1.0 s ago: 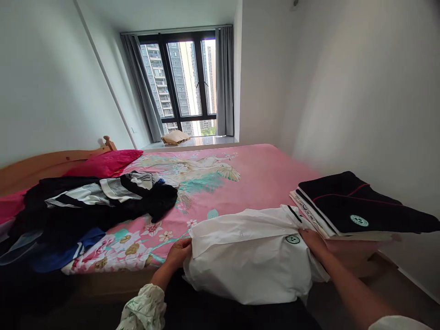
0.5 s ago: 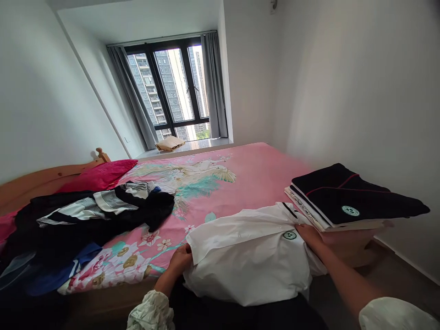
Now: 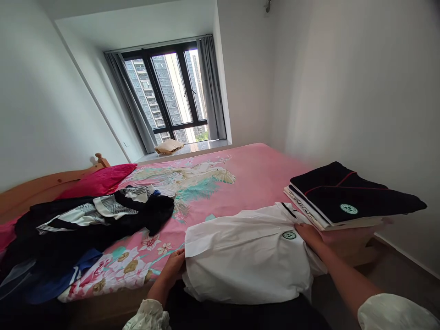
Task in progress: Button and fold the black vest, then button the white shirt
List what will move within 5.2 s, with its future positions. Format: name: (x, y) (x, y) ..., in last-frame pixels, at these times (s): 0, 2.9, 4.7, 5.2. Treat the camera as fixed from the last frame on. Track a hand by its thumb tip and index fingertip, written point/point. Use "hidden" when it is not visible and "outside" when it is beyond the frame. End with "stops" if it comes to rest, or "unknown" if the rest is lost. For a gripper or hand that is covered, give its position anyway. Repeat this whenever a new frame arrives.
white long-sleeved shirt with black trim: (247, 255) hidden (231, 233) (230, 240)
right hand: (296, 224)/(295, 231) (267, 174)/(269, 173) unknown

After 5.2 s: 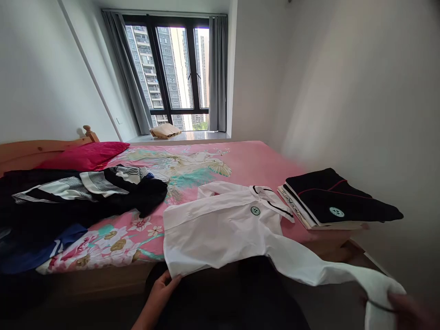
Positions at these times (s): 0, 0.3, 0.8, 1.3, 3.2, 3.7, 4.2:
white long-sleeved shirt with black trim: (221, 229) (222, 228) (222, 228) (225, 232) hidden (302, 200) (225, 208)
left hand: (180, 275)/(181, 270) (183, 271)/(182, 266) (179, 270)/(176, 267) (175, 269)/(164, 266) unknown

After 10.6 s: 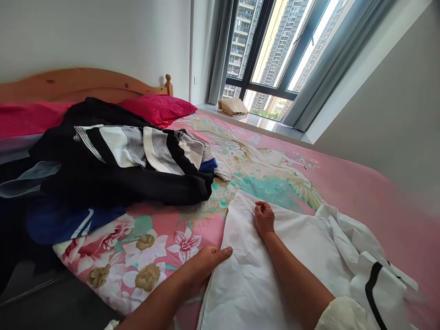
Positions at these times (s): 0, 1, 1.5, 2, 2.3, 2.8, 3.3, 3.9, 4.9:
white long-sleeved shirt with black trim: (296, 270) (296, 273) (301, 268) (302, 262) (298, 266) (286, 270) (275, 265) (303, 278) (293, 276)
right hand: (257, 206)/(256, 205) (258, 206)/(257, 205) (259, 206)/(258, 205) (259, 205)/(258, 204) (260, 205)/(258, 203) (251, 198)/(250, 196) (242, 188)/(242, 187) (275, 291)/(271, 263) unknown

